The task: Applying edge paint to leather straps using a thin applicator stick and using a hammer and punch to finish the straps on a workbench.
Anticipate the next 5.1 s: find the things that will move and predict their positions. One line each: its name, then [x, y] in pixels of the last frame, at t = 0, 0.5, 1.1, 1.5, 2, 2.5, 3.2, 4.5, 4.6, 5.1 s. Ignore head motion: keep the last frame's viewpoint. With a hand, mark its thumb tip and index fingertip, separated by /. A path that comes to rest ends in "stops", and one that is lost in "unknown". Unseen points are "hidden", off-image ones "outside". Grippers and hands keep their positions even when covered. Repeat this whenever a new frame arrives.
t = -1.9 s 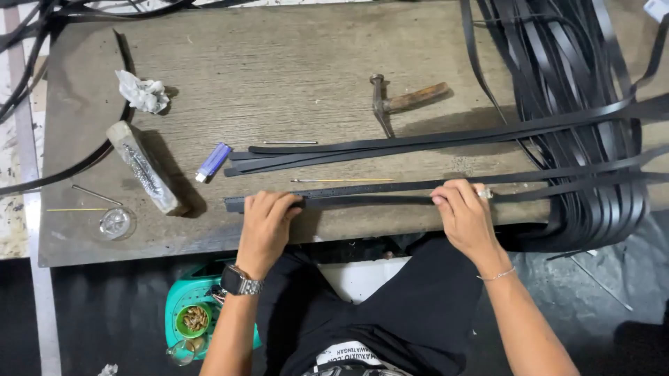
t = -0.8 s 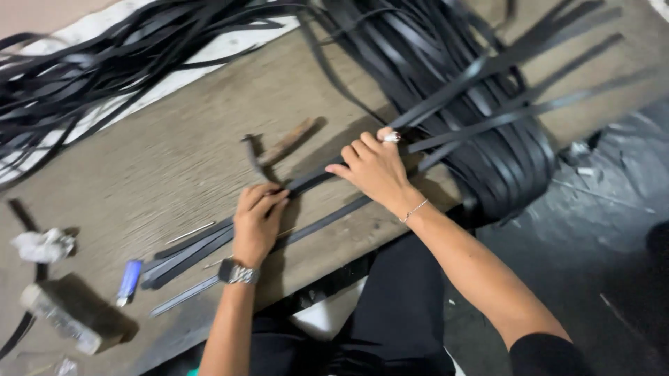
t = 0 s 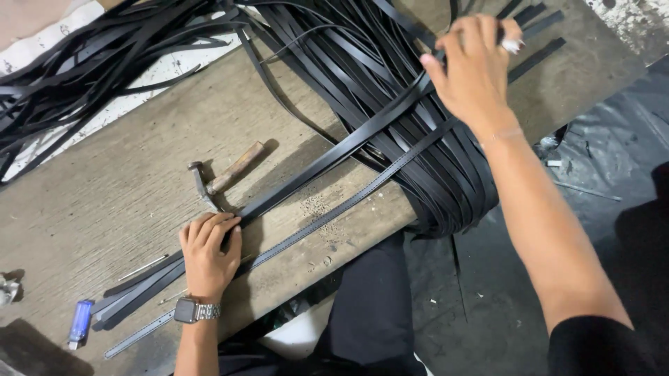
plain black leather strap: [340, 151] [319, 156] stops
plain black leather strap: hidden hidden [368, 165] [395, 202] [389, 198] [393, 218] [412, 252] [391, 290] [391, 295] [252, 314]
left hand: [237, 227]/[239, 221] [357, 236]/[365, 235] [404, 244]/[400, 227] [403, 237]/[387, 211] [390, 218]/[395, 210] [393, 215]/[401, 214] [417, 291]/[425, 285] [391, 286]/[405, 284] [391, 295]/[403, 294] [236, 322]/[244, 336]
right hand: [422, 60]/[444, 44] [416, 237]/[424, 229] [407, 252]/[409, 247] [435, 307]/[415, 291] [440, 323]/[427, 300] [442, 327]/[423, 298] [422, 291]/[424, 305] [421, 309]/[413, 301] [402, 299]/[397, 296] [307, 272]/[311, 287]

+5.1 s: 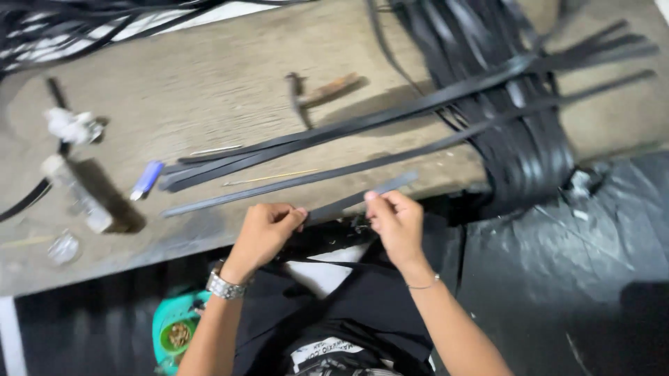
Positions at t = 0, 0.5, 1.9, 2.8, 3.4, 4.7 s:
plain black leather strap: [314, 215] [269, 213] [414, 155] [376, 173] [342, 176] [341, 176]
black leather strap with punched holes: [418, 153] [418, 153] [418, 153] [418, 153] [418, 153] [394, 168]
left hand: [301, 216]/[302, 232] [237, 212]/[237, 226] [418, 155]/[406, 166] [249, 205]/[241, 212] [231, 216]/[228, 209] [221, 209]/[220, 202]
right hand: [371, 196]/[371, 211] [407, 162]/[407, 173] [591, 134]/[596, 122] [472, 151]/[456, 134] [321, 203]/[313, 191] [294, 194]/[292, 188]

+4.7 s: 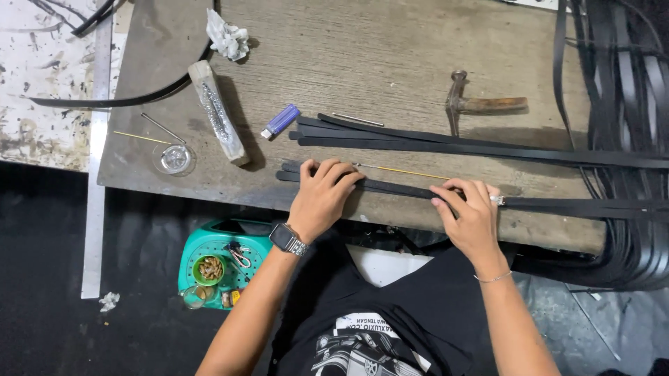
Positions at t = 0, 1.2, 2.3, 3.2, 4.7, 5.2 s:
plain black leather strap: [507, 204] [480, 203] [505, 204] [475, 202] [504, 202] [498, 198]
thin yellow applicator stick with metal tip: [401, 171] [401, 171] [401, 171] [401, 171] [401, 170] [377, 179]
left hand: [354, 184]/[359, 177] [332, 185]/[338, 180] [340, 182]/[343, 179] [328, 183]/[331, 179] stops
right hand: [432, 197]/[432, 190] [437, 198]/[435, 193] [442, 194]/[443, 189] [445, 196]/[442, 193] [442, 176]/[447, 177] [414, 183]/[411, 179]

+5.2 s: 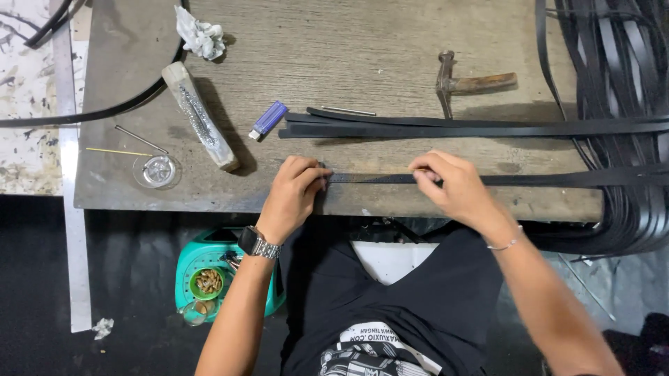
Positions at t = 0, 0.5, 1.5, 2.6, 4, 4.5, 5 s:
thin yellow applicator stick with metal tip: [376, 173] [401, 130] [401, 149] [395, 158] [407, 162] [414, 160] [419, 159]
left hand: [322, 179]/[327, 174] [323, 180]/[328, 174] [323, 179]/[328, 173] [350, 178]/[346, 172] [362, 176]/[358, 172] [362, 178]/[360, 172] [373, 178]/[373, 172]
right hand: [414, 174]/[410, 171] [360, 162]/[355, 158] [359, 165]/[356, 167] [359, 173]/[357, 173] [372, 173]/[370, 173] [379, 170]/[374, 171] [390, 172]/[391, 175]

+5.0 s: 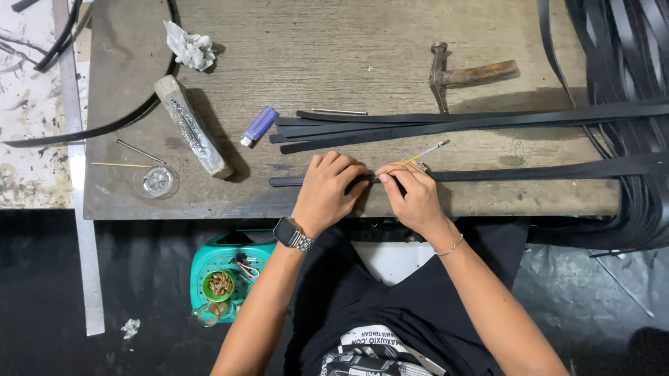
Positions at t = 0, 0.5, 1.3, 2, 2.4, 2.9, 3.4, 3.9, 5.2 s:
plain black leather strap: [502, 175] [497, 173] [516, 177] [514, 176] [513, 175] [520, 176] [509, 174] [512, 174] [506, 173]
black leather strap with punched holes: [502, 174] [497, 172] [516, 175] [514, 175] [513, 174] [520, 175] [509, 173] [512, 173] [507, 172]
thin yellow applicator stick with metal tip: [412, 159] [408, 161] [438, 160] [430, 166] [415, 168] [445, 165] [445, 164] [463, 167] [450, 170]
left hand: [365, 181]/[364, 174] [366, 182]/[364, 174] [369, 184]/[366, 176] [383, 181]/[379, 174] [380, 182]/[379, 174] [386, 184]/[385, 174] [393, 182]/[391, 174] [395, 180]/[393, 174] [406, 181]/[406, 174]
right hand: [380, 174]/[382, 177] [375, 175]/[375, 176] [396, 171]/[392, 173] [394, 174]/[392, 175] [390, 176]/[388, 178] [412, 174]/[410, 176] [407, 173]/[404, 174] [421, 172]/[417, 172] [416, 175]/[416, 177]

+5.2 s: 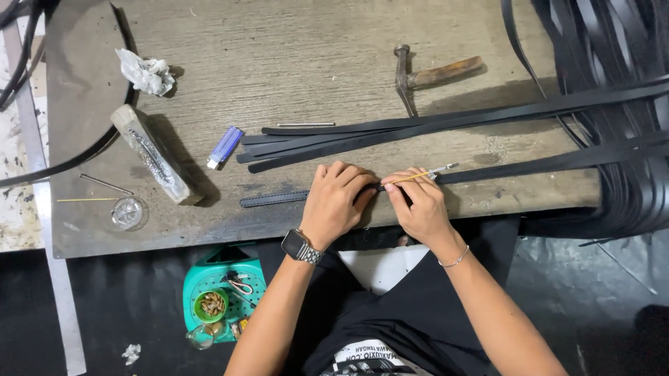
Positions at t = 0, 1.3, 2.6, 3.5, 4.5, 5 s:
plain black leather strap: [474, 175] [483, 176] [499, 181] [478, 186] stops
black leather strap with punched holes: [474, 174] [483, 175] [499, 180] [477, 185] stops
thin yellow applicator stick with metal tip: [418, 175] [417, 178] [425, 153] [400, 182] stops
left hand: [376, 190]/[374, 183] [389, 190]/[389, 183] [398, 195]/[397, 187] [394, 194]/[388, 184] [391, 194]/[386, 187] [392, 193]/[386, 189]
right hand: [385, 184]/[385, 185] [397, 183]/[395, 185] [457, 179]/[445, 176] [416, 191]/[423, 183] stops

